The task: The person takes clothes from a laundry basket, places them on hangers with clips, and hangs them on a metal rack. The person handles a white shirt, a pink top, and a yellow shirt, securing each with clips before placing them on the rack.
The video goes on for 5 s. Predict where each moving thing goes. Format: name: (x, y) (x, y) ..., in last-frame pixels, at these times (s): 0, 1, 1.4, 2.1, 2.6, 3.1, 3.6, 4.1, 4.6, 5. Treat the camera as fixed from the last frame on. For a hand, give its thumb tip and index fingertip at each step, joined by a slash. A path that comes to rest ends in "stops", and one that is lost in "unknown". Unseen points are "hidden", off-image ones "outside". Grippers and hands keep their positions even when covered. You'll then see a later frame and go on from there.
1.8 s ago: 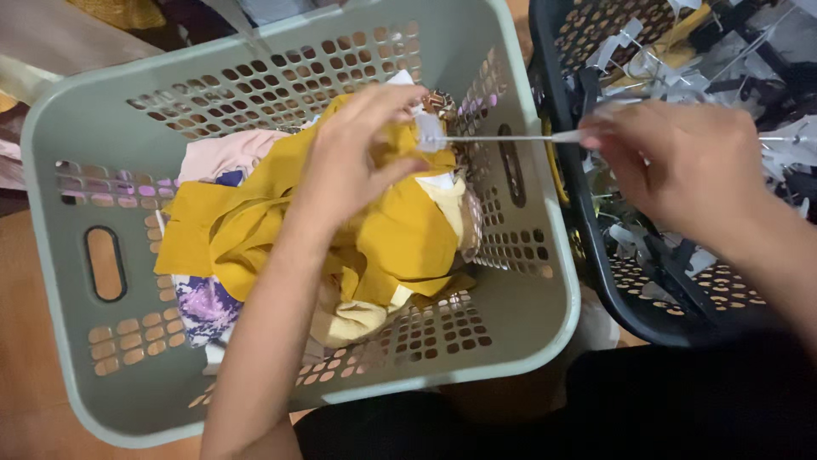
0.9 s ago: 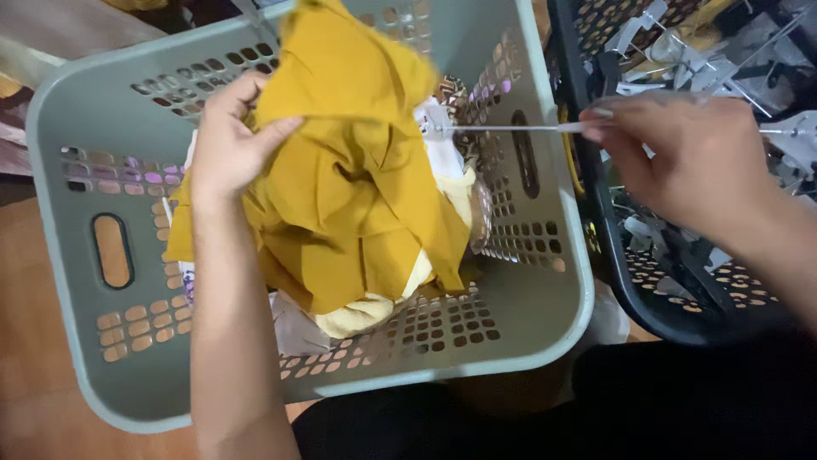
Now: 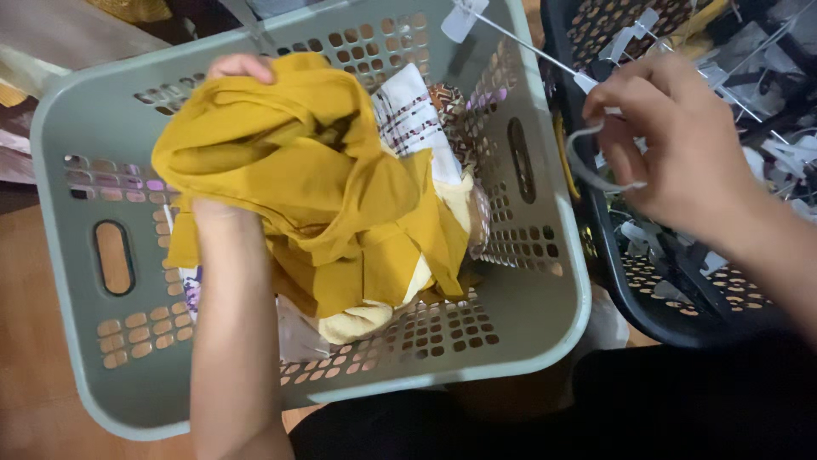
mustard yellow shirt: (306, 172) (382, 192) (488, 104) (387, 159) (408, 202) (350, 208) (304, 185) (372, 169) (364, 169) (377, 170)
metal hanger with white clips: (606, 96) (476, 142) (651, 0) outside outside (478, 186) (421, 175) outside outside (556, 33)
left hand: (223, 113)/(258, 81) (334, 89)/(319, 73) (471, 203)/(435, 155) (260, 152)/(248, 116) (308, 131)/(310, 121) (158, 98)/(172, 98) (73, 117)/(68, 72) (157, 105)/(171, 104) (217, 95)/(227, 94) (223, 98)/(235, 84)
right hand: (601, 129)/(586, 107) (431, 134)/(421, 124) outside (567, 79)/(570, 45) (556, 66)/outside (476, 260)/(441, 215) (404, 257)/(365, 203) (568, 18)/(553, 8) (600, 12)/outside (534, 148)/outside

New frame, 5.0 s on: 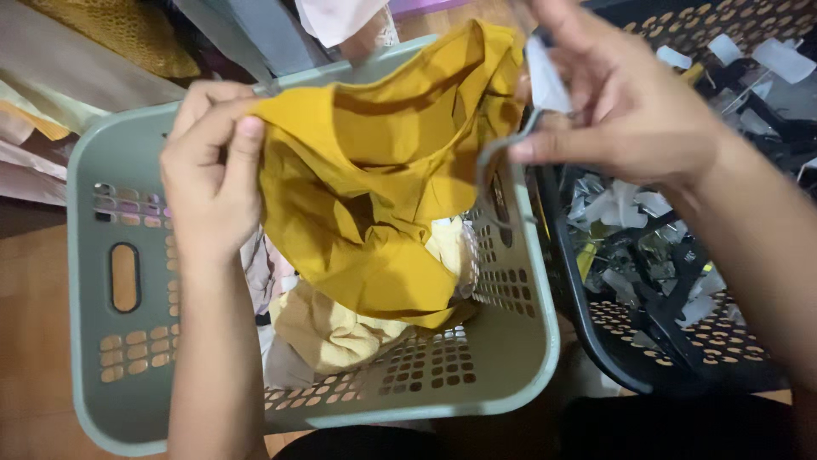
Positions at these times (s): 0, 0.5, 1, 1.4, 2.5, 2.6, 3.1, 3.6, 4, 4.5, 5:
mustard yellow shirt: (383, 185) (387, 206) (408, 215) (417, 252) (411, 243) (412, 243) (416, 246) (418, 235) (419, 233) (424, 235) (425, 236)
metal hanger with white clips: (546, 79) (491, 126) (503, 193) (433, 177) (434, 161) (437, 160) (442, 168) (455, 151) (479, 161) (453, 153) (452, 166)
left hand: (252, 114)/(264, 102) (296, 146)/(289, 111) (342, 148)/(343, 135) (403, 186)/(395, 163) (403, 206)/(396, 189) (402, 209)/(398, 193) (404, 205)/(399, 190) (404, 197)/(406, 184) (390, 189)/(391, 177) (394, 198)/(393, 186) (408, 204)/(406, 190)
right hand: (524, 176)/outside (489, 133)/(454, 123) (469, 279)/(511, 241) (411, 206)/(415, 163) (435, 172)/(412, 147) (435, 168)/(413, 144) (440, 178)/(426, 155) (458, 153)/(443, 138) (485, 148)/(447, 155) (455, 168)/(439, 150) (451, 176)/(436, 164)

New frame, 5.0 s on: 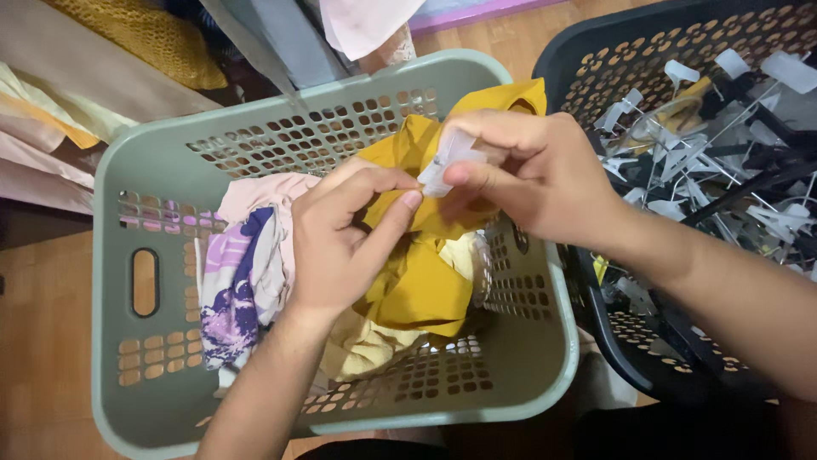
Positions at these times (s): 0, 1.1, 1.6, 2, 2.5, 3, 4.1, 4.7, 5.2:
mustard yellow shirt: (428, 230) (394, 206) (366, 198) (355, 186) (363, 207) (403, 245) (401, 215) (398, 226) (418, 252)
metal hanger with white clips: (453, 158) (486, 150) (395, 167) (272, 101) (301, 113) (432, 137) (369, 117) (358, 140) (327, 184)
left hand: (410, 198)/(408, 184) (314, 157)/(294, 122) (171, 170)/(166, 131) (99, 177)/(95, 138) (149, 162)/(138, 140) (447, 165)/(419, 83) (385, 134)/(398, 77) (347, 136)/(360, 104) (474, 189)/(428, 107)
right hand: (452, 169)/(436, 157) (438, 229)/(423, 219) (439, 110)/(432, 49) (509, 62)/(490, 50) (502, 98)/(498, 50) (474, 134)/(467, 86) (485, 128)/(468, 112) (486, 147)/(484, 130) (492, 165)/(482, 141)

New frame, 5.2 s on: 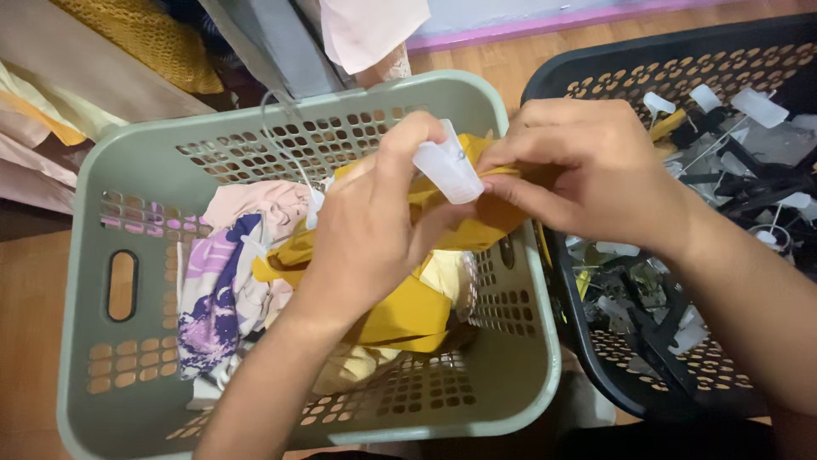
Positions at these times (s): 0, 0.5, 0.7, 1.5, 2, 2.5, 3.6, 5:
metal hanger with white clips: (332, 198) (317, 189) (328, 204) (323, 202) (322, 196) (320, 201) (310, 213) (315, 189)
left hand: (472, 211)/(434, 132) (440, 180)/(458, 122) (480, 189)/(449, 111) (441, 190)/(446, 138) (439, 188)/(433, 121) (416, 183)/(430, 123) (452, 179)/(444, 124) (424, 167)/(413, 128)
right hand: (490, 188)/(482, 166) (480, 217)/(466, 159) (480, 172)/(468, 148) (488, 178)/(482, 160) (477, 180)/(465, 159) (475, 207)/(455, 155) (472, 184)/(472, 161) (474, 172)/(470, 158)

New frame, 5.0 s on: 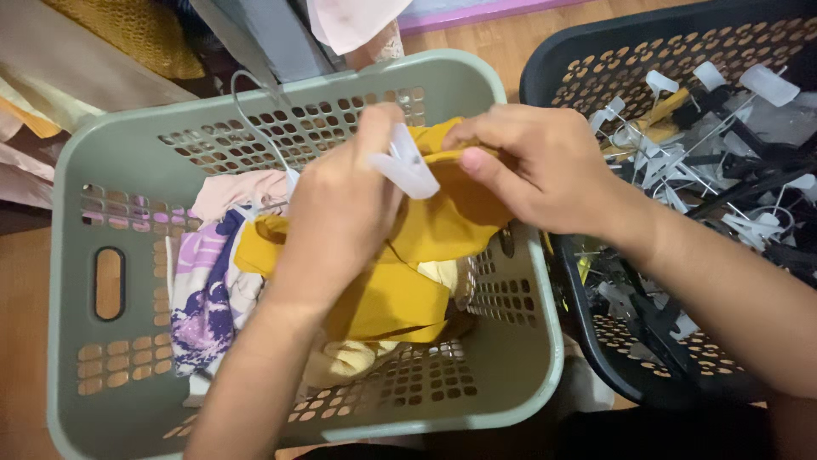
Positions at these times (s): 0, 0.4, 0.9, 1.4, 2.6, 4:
metal hanger with white clips: (299, 187) (294, 189) (292, 210) (302, 220) (288, 212) (283, 231)
left hand: (411, 158)/(397, 118) (397, 174)/(403, 122) (395, 177)/(394, 130) (418, 196)/(410, 115) (412, 165)/(397, 118) (427, 154)/(412, 136)
right hand: (463, 161)/(458, 146) (441, 215)/(422, 109) (428, 173)/(404, 115) (440, 166)/(424, 142) (465, 174)/(467, 160) (453, 171)/(457, 159)

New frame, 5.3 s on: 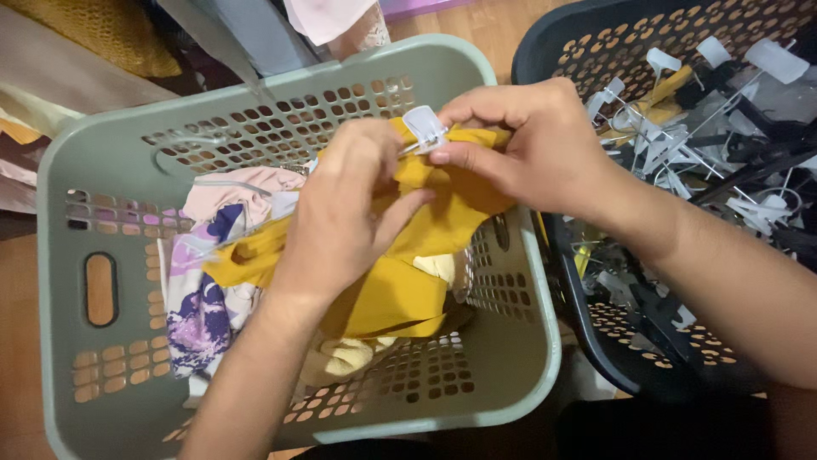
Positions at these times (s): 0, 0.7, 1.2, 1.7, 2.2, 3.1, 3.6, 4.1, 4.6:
mustard yellow shirt: (396, 249) (405, 250) (406, 241) (397, 242) (388, 247) (401, 202) outside hidden hidden
metal hanger with white clips: (288, 204) (339, 212) (329, 218) (311, 199) (280, 189) (361, 39) outside hidden hidden
left hand: (424, 196)/(394, 154) (432, 194)/(424, 186) (418, 191)/(408, 190) (419, 172)/(422, 156) (421, 156)/(414, 143) (394, 110)/(401, 61) outside unknown
right hand: (437, 150)/(437, 121) (429, 175)/(443, 137) (446, 162)/(443, 132) (463, 181)/(450, 125) (499, 159)/(494, 139) (581, 18)/(572, 10) unknown

